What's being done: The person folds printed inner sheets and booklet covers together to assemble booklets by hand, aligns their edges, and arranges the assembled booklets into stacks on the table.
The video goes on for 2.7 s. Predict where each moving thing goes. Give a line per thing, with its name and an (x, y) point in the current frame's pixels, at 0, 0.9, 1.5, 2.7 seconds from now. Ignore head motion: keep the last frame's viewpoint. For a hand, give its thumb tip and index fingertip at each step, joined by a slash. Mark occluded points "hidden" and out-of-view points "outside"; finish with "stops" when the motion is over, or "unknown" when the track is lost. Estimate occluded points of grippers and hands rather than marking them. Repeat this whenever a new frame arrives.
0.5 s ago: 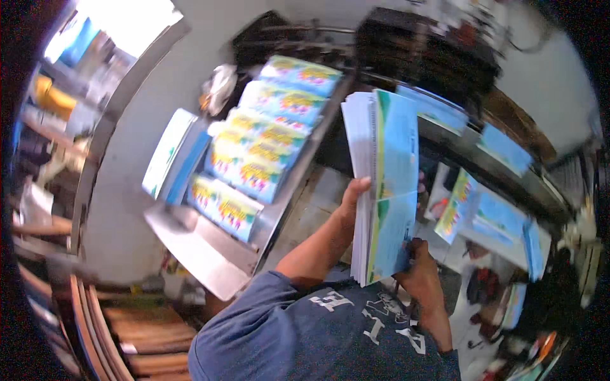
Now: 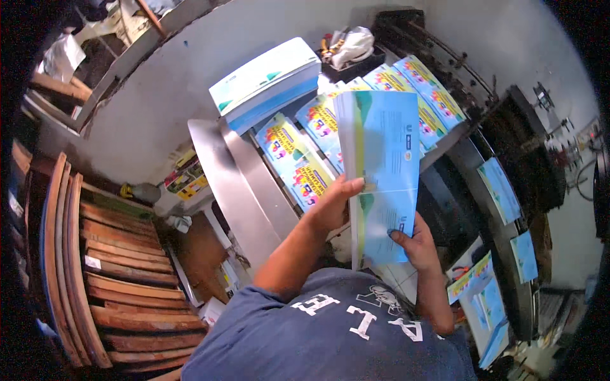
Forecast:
bundle of blue booklets: (381, 178) (319, 195) (319, 195) (392, 225)
left hand: (359, 183)/(382, 180) (330, 206)/(343, 192) (327, 207)/(338, 197) (316, 192)/(301, 175)
right hand: (391, 235)/(394, 209) (365, 215)/(367, 198) (370, 215)/(373, 206) (432, 256)/(446, 241)

